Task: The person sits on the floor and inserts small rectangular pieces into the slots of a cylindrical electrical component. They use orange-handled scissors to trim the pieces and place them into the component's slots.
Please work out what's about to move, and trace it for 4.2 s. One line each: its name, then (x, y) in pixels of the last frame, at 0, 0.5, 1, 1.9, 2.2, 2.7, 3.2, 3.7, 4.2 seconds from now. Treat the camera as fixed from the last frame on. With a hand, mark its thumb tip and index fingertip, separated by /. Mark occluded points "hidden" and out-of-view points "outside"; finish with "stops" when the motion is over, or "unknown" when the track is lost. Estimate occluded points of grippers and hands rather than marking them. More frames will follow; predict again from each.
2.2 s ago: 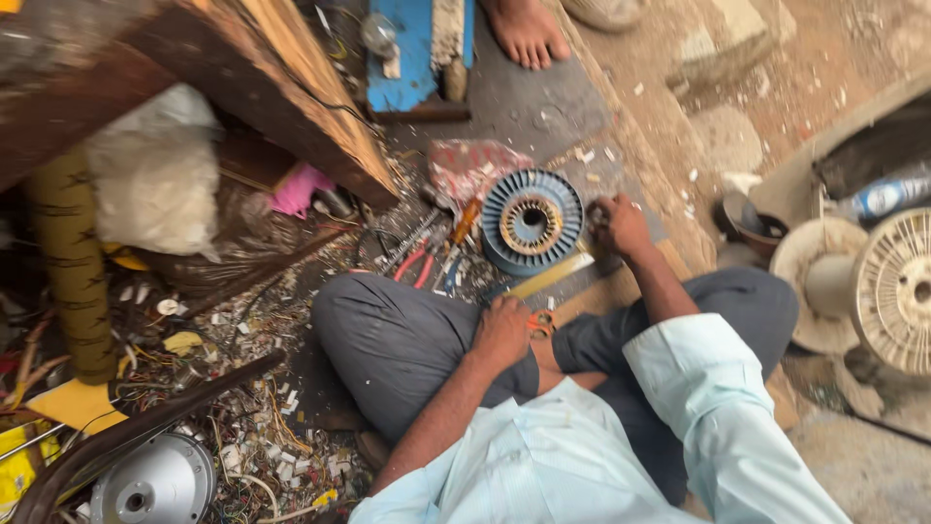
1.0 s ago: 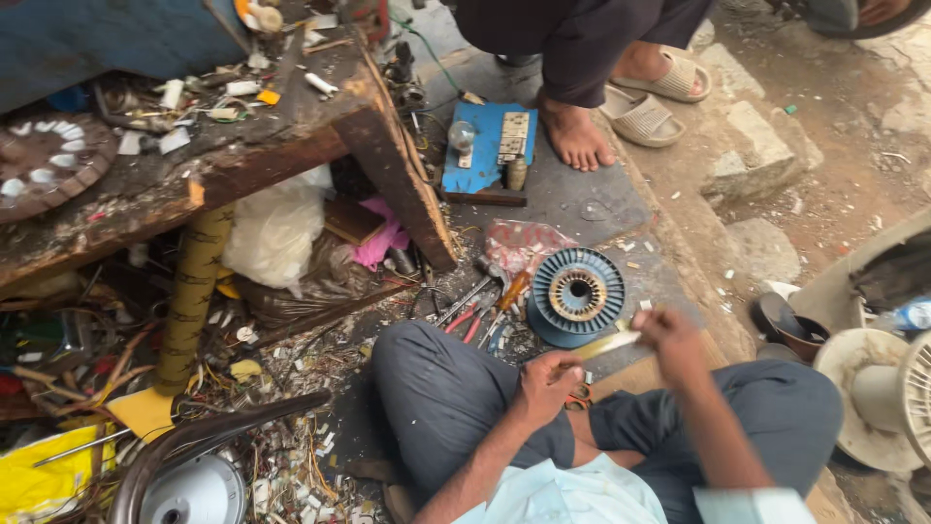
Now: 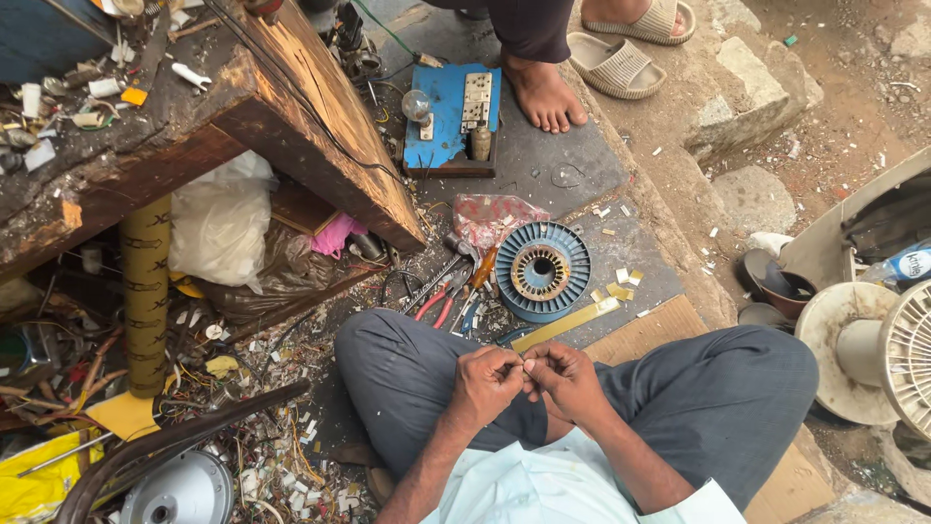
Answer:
small yellowish insulation piece: (524, 365) (527, 364) (528, 367) (518, 356) (519, 342) stops
left hand: (518, 366)/(517, 361) (522, 362)/(524, 357) (524, 363)/(523, 360) (509, 344)/(516, 350) (512, 340)/(513, 340) (507, 337)/(507, 328) (510, 344)/(508, 338) stops
right hand: (528, 362)/(523, 363) (533, 361)/(529, 361) (534, 360)/(531, 362) (526, 353)/(525, 354) (525, 340)/(524, 339) (517, 351)/(520, 349) stops

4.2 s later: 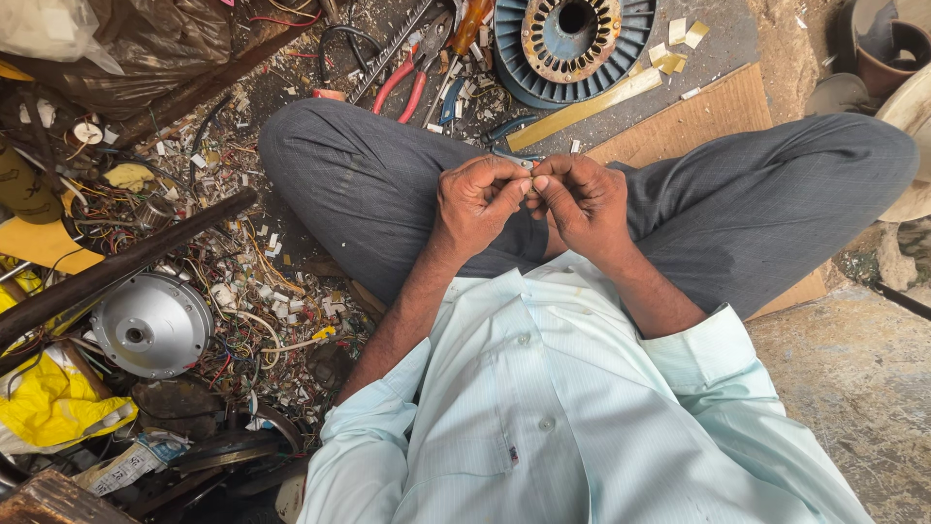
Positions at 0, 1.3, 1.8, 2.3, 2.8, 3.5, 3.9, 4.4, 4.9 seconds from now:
small yellowish insulation piece: (531, 178) (543, 186) hidden hidden hidden (540, 215) (539, 204) (550, 209) (548, 196)
left hand: (525, 181)/(525, 174) (531, 180)/(539, 174) (585, 448)/(600, 452) (581, 459)/(596, 483) (585, 519)/(611, 522) (532, 214)/(519, 206) (529, 207)/(526, 198) (539, 225)/(538, 219) (544, 215)/(546, 193)
right hand: (540, 178)/(534, 176) (558, 182)/(548, 184) (661, 496)/(654, 470) outside/(653, 509) outside/(662, 500) (554, 218)/(553, 209) (552, 208)/(553, 203) (559, 210)/(560, 198) (552, 214)/(553, 207)

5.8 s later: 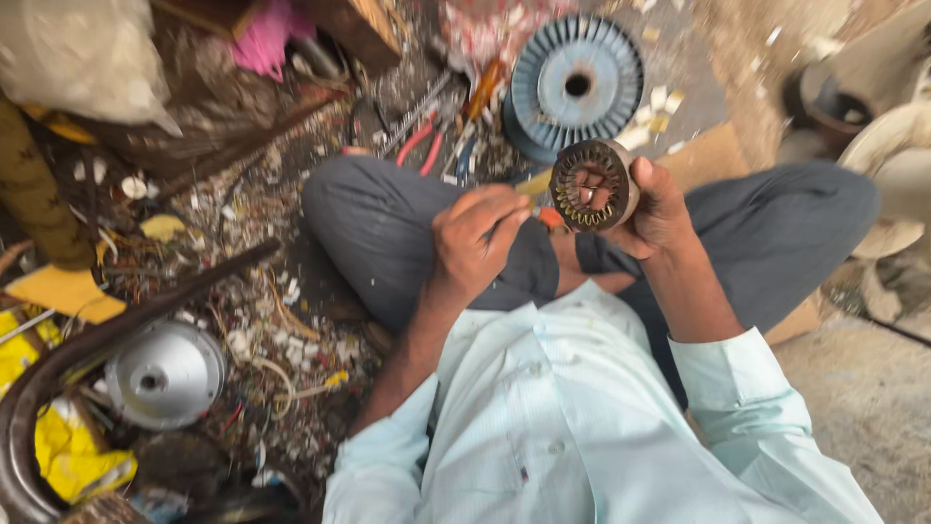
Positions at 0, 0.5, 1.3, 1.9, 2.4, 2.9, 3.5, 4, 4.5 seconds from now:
slotted cylindrical metal stator: (592, 185) (582, 190) (575, 191) (587, 189) (579, 189) (585, 189) (579, 189) (580, 184) (559, 181)
small yellowish insulation piece: (529, 202) (549, 193) (554, 187) (561, 190) (562, 190) (556, 190) (551, 191) hidden hidden
left hand: (520, 210)/(516, 201) (540, 200)/(542, 186) (545, 193)/(549, 180) (551, 200)/(556, 185) (545, 199)/(559, 187) (547, 195)/(546, 185) (543, 195)/(545, 187) (569, 233)/(565, 190) (555, 225)/(549, 189)
right hand: (646, 163)/(584, 161) (622, 168)/(570, 173) (609, 173)/(567, 186) (624, 166)/(571, 171) (615, 167)/(564, 178) (627, 162)/(572, 174) (622, 164)/(566, 173) (602, 176)/(575, 154) (575, 184)/(566, 155)

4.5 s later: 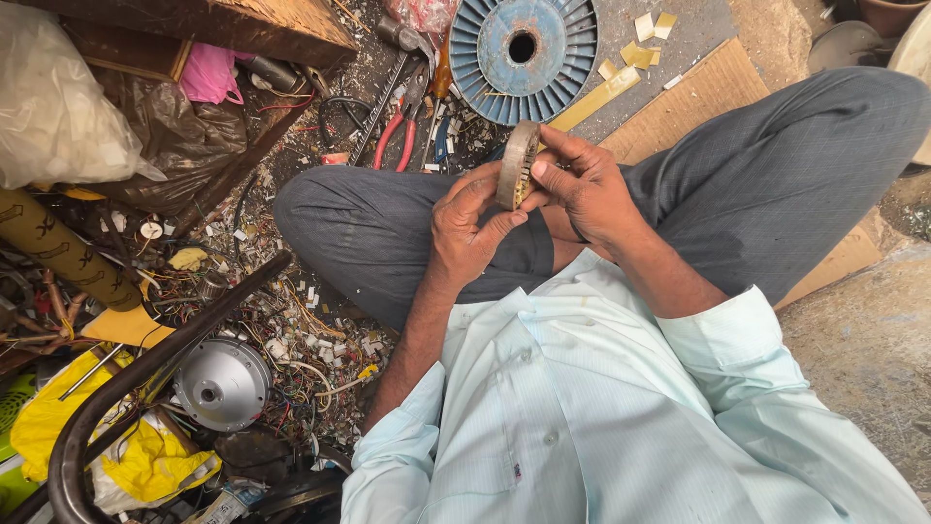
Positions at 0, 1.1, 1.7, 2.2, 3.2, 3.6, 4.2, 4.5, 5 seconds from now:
slotted cylindrical metal stator: (518, 166) (529, 54) (507, 69) stops
small yellowish insulation piece: hidden (654, 54) (641, 46) (557, 187) (539, 220) (540, 217) (540, 222) (541, 227) (536, 219)
left hand: (523, 213)/(512, 175) (509, 92)/(494, 56) (498, 148)/(476, 107) (544, 201)/(539, 196) (528, 216)/(527, 209) (533, 218)/(529, 207) (532, 218)/(535, 210) (534, 219)/(529, 214) (522, 209)/(532, 211)
right hand: (541, 164)/(531, 130) (648, 68)/(646, 46) (638, 51)/(635, 40) (570, 180)/(558, 187) (549, 215)/(544, 206) stops

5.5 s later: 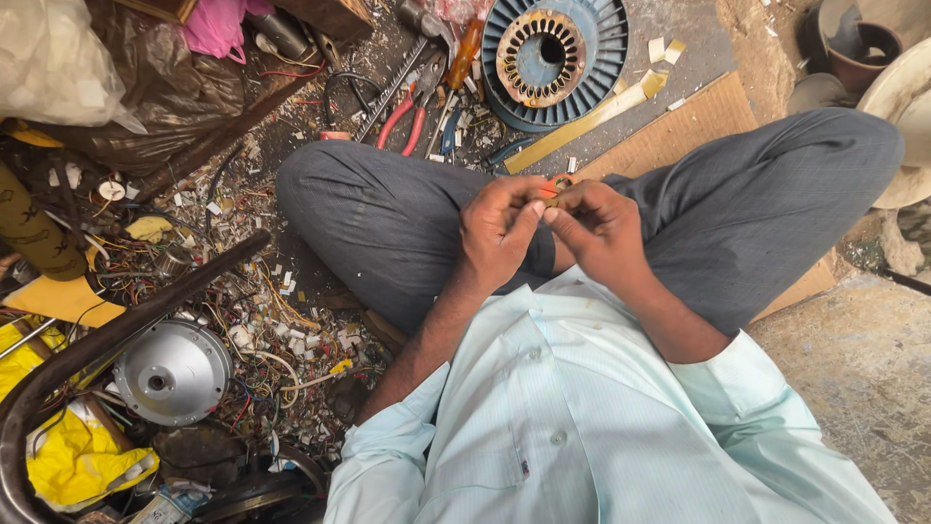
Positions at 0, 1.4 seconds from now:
left hand: (534, 204)/(537, 185) (544, 215)/(538, 210)

